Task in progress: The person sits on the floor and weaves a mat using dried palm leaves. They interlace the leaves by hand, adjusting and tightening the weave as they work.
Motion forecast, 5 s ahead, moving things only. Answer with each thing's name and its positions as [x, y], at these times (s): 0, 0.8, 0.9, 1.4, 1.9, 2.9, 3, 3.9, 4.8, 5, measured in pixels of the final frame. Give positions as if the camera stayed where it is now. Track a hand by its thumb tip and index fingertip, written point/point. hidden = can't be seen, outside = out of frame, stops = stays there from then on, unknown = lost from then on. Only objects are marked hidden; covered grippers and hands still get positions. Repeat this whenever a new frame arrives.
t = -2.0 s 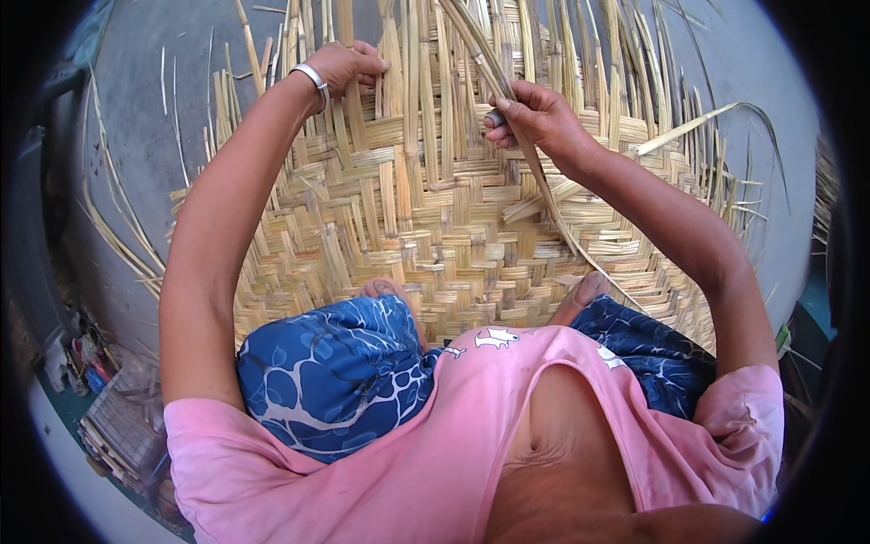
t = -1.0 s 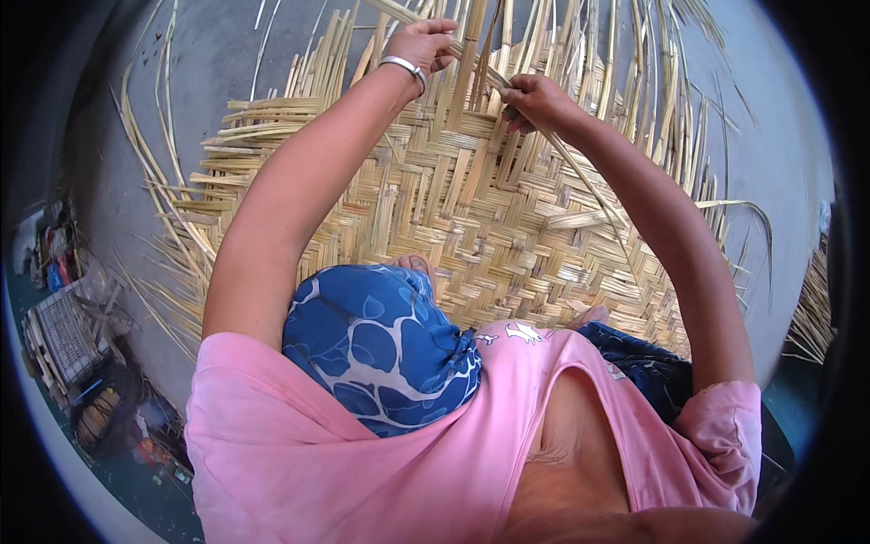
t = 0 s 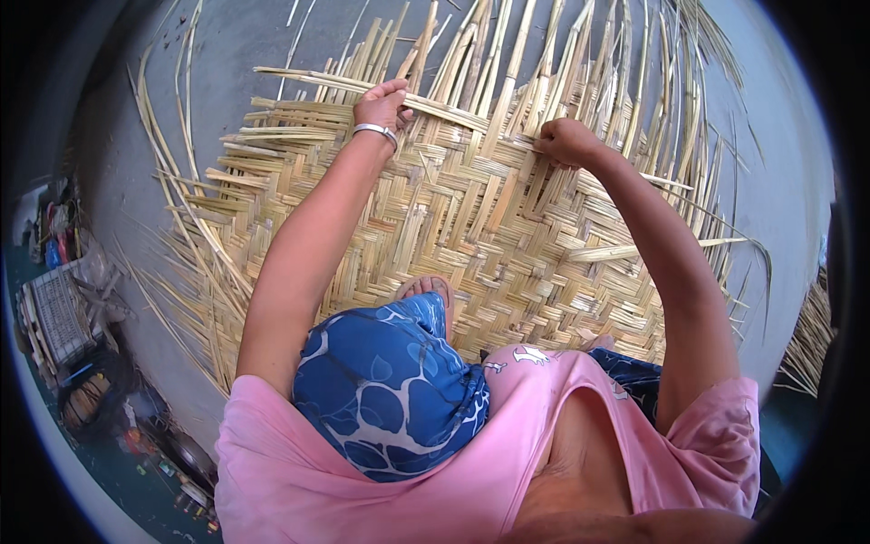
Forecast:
bunch of dried palm leaf strips: [415, 103] [396, 109] [413, 107] [430, 95] [474, 86] [416, 87] [414, 87] [389, 98] [389, 92] [396, 80]
long thin dried palm leaf strip: [578, 154] [569, 151] [567, 151] stops
left hand: [407, 92]/[407, 84] [401, 106]/[403, 97] [398, 104]/[401, 95] [416, 90]/[421, 84] [458, 105]/[443, 94] [420, 70]/[425, 62] [421, 69]/[426, 61] [380, 99]/[382, 85] [358, 101]/[368, 95] [371, 81]/[376, 75]
right hand: [538, 146]/[547, 150] [531, 132]/[541, 135] [480, 117]/[482, 115] [457, 116]/[466, 118] [473, 112]/[485, 116] [456, 119]/[458, 116] [456, 119]/[458, 116] [466, 123]/[462, 119] [388, 100]/[399, 99] [393, 95]/[404, 97]

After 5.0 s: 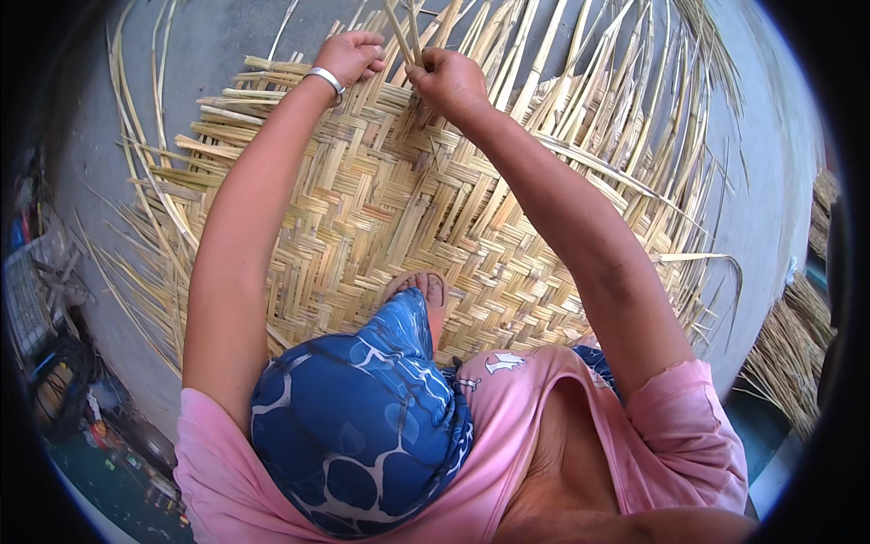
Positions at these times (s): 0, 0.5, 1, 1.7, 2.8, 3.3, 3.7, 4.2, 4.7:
bunch of dried palm leaf strips: [413, 54] [419, 57] [420, 55] [425, 52] [379, 56] [386, 62] [395, 86] [393, 85] [393, 93]
left hand: [381, 51]/[385, 45] [380, 56]/[377, 48] [380, 51]/[380, 52] [408, 68]/[401, 64] [369, 53]/[372, 45] [367, 48]/[362, 31] [372, 66]/[349, 60] [374, 64]/[354, 63] [368, 71]/[358, 64]
right hand: [408, 71]/[418, 74] [414, 72]/[422, 74] [414, 72]/[422, 75] [417, 71]/[424, 74] [413, 85]/[407, 71] [433, 96]/[426, 78] [428, 121]/[419, 94] [427, 119]/[420, 89] [417, 125]/[417, 104]

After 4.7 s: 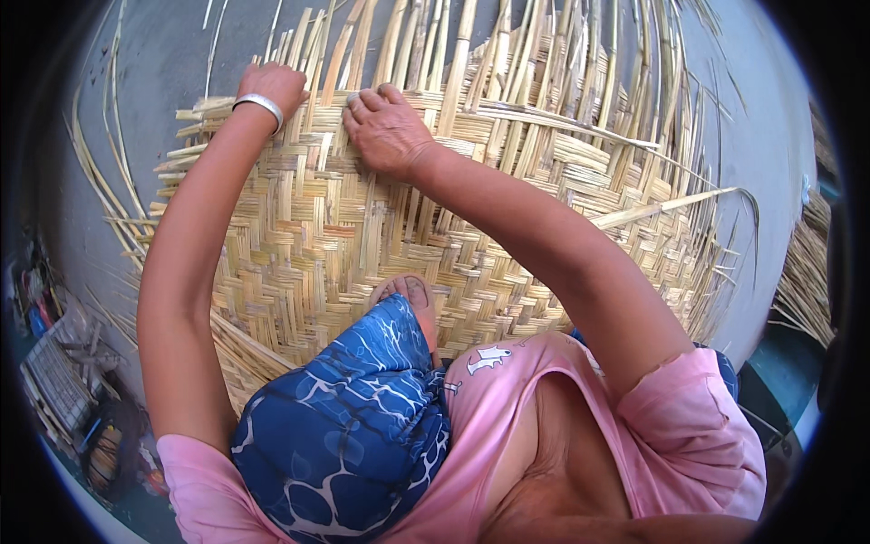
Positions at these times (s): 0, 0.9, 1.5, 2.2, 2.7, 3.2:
long thin dried palm leaf strip: [551, 121] [614, 141] [637, 137] hidden hidden [642, 135]
left hand: [300, 91]/[290, 86] [438, 130]/[432, 96] [529, 110]/[510, 102] [503, 81]/[488, 88] [505, 107]/[506, 99] [502, 97]/[503, 92]
right hand: [358, 131]/[355, 109] [575, 116]/[568, 114] [610, 111]/[586, 109] [537, 72]/[534, 69] [561, 72]/[546, 61] [603, 116]/[601, 104]

